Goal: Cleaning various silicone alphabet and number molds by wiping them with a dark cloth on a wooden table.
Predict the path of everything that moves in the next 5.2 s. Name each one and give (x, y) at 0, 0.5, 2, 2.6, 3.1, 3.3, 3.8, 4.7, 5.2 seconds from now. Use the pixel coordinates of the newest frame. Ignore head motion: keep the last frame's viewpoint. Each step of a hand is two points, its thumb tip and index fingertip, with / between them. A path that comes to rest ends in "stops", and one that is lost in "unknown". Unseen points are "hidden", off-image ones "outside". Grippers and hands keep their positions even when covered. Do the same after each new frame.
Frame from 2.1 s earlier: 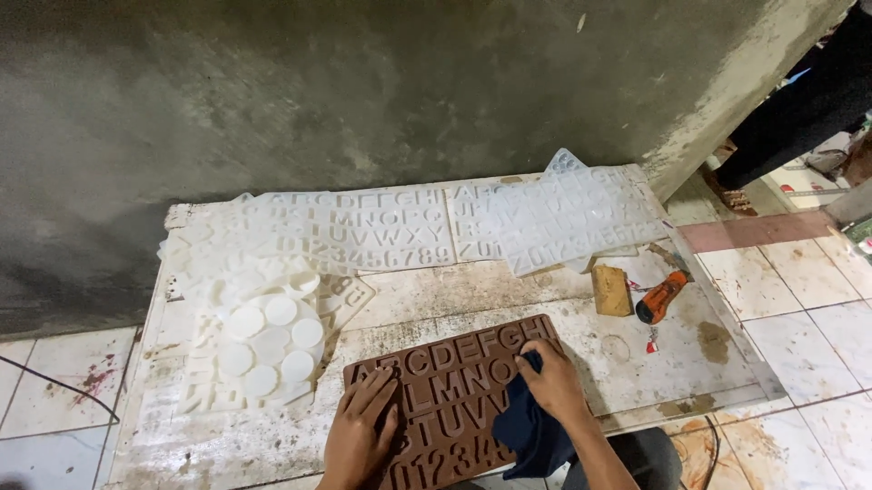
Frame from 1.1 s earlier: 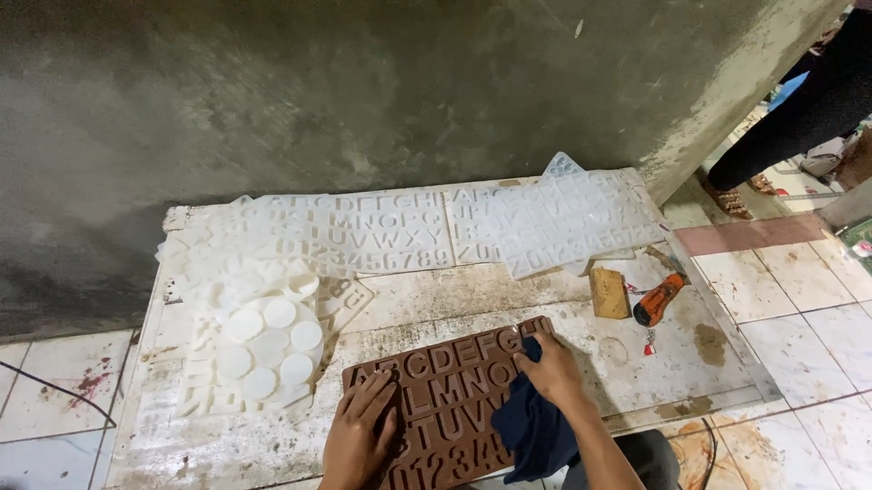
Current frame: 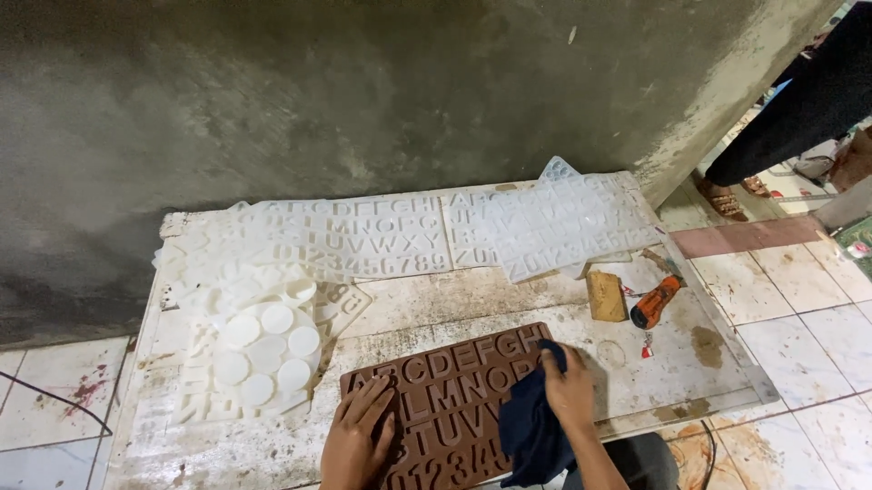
dark navy cloth: (533, 430) (530, 434) (545, 421) (624, 405) (682, 402) (633, 400) (644, 406) stops
right hand: (547, 351)/(553, 343) (515, 351)/(535, 335) (529, 359)/(544, 334) (683, 380)/(702, 358) (646, 358)/(639, 335) (533, 348)/(535, 347) (542, 362)/(539, 336) (557, 364)/(571, 347) (527, 370)/(534, 337)

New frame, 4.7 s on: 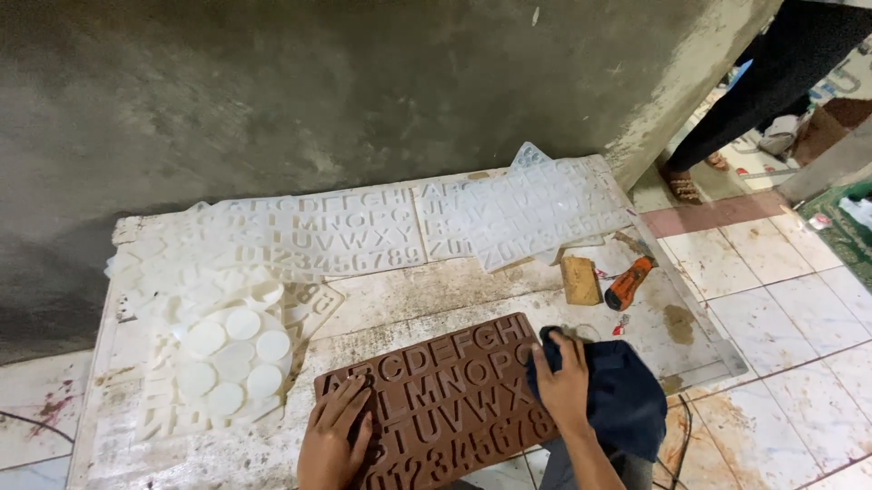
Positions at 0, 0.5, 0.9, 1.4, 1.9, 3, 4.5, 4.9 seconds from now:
right hand: (533, 351)/(546, 333) (503, 359)/(510, 325) (512, 353)/(527, 336) (514, 343)/(522, 322) (529, 344)/(532, 326) (516, 343)/(518, 320) (532, 339)/(538, 335) (554, 334)/(548, 322)

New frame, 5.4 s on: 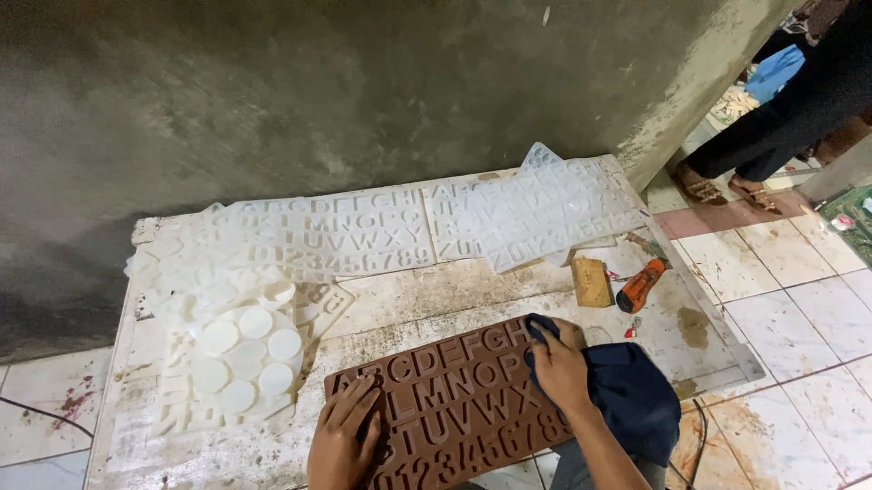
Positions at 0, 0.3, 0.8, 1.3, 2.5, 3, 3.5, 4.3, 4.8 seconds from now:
right hand: (538, 342)/(532, 330) (529, 343)/(533, 329) (545, 342)/(545, 332) (521, 347)/(526, 330) (519, 352)/(519, 332) (528, 361)/(512, 336) (528, 364)/(510, 331) (524, 358)/(520, 347) (621, 364)/(604, 371)

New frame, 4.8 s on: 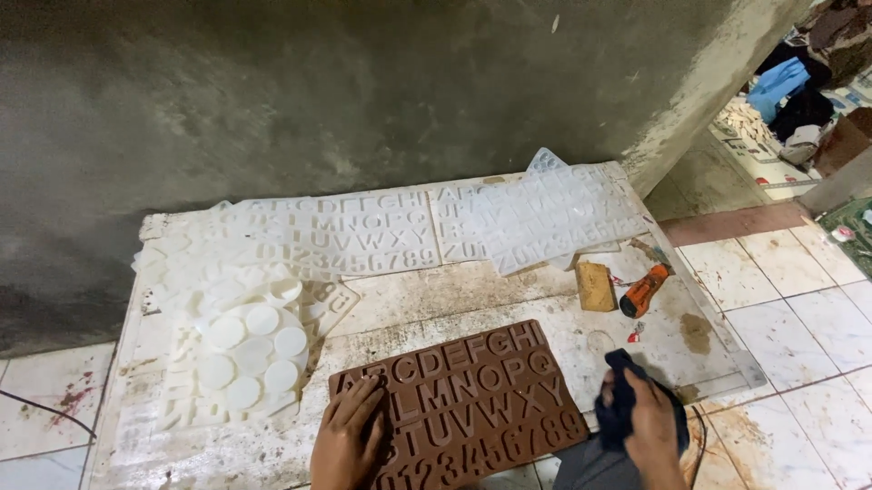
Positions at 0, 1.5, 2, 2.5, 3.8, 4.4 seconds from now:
left hand: (382, 414)/(384, 387) (381, 415)/(381, 386) (381, 416)/(381, 388) (380, 416)/(380, 387) (379, 417)/(379, 388) (483, 393)/(477, 359)
right hand: (624, 368)/(608, 375) (534, 378)/(534, 359) (562, 370)/(561, 355) (537, 388)/(548, 363) (523, 379)/(540, 353) (546, 351)/(553, 355)

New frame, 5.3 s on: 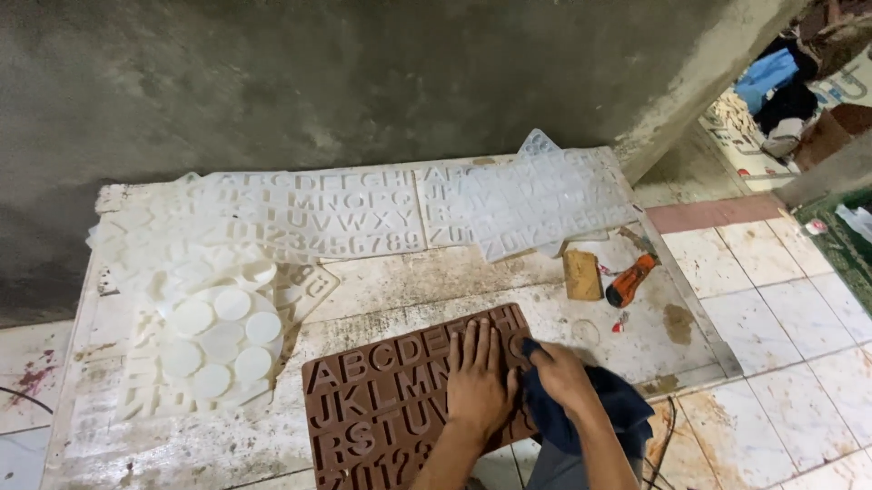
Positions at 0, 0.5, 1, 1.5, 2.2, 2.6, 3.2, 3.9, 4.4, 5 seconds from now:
brown silicone alphabet mold: (424, 396) (424, 395) (421, 397) (423, 398) (425, 399) (425, 399) (420, 406) (413, 419) (417, 396) (419, 396)
left hand: (517, 370)/(494, 328) (517, 371)/(495, 328) (518, 372)/(489, 326) (521, 375)/(490, 326) (498, 381)/(482, 334) (491, 377)/(476, 334) (473, 383)/(471, 349) (470, 418)/(454, 372) (472, 388)/(466, 342) (478, 392)/(467, 352)
right hand: (535, 353)/(527, 355) (518, 355)/(514, 341) (522, 359)/(512, 341) (549, 363)/(548, 349) (522, 379)/(514, 354) (531, 368)/(531, 343) (520, 370)/(528, 360) (499, 377)/(487, 358) (483, 364)/(480, 347) (498, 368)/(494, 354)

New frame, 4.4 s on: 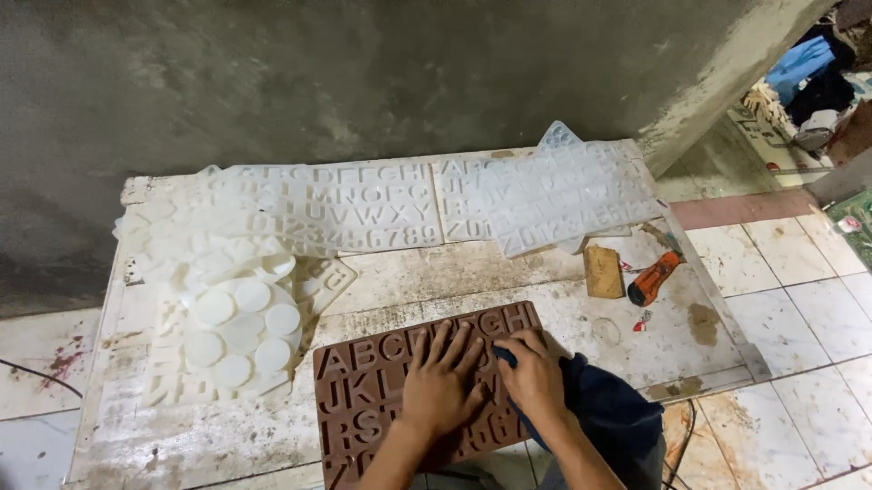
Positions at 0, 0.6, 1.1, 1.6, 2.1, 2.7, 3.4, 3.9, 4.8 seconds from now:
dark navy cloth: (604, 408) (606, 415) (607, 415) (608, 420) (603, 420) (605, 425) (607, 427) stops
left hand: (489, 384)/(483, 338) (496, 389)/(485, 348) (501, 392)/(489, 353) stops
right hand: (500, 360)/(497, 343) (516, 365)/(512, 350) (506, 377)/(503, 358) (524, 368)/(514, 368) (519, 363)/(513, 352) (520, 373)/(527, 361) (522, 379)/(519, 365) (539, 367)/(524, 365) (530, 383)/(523, 379)

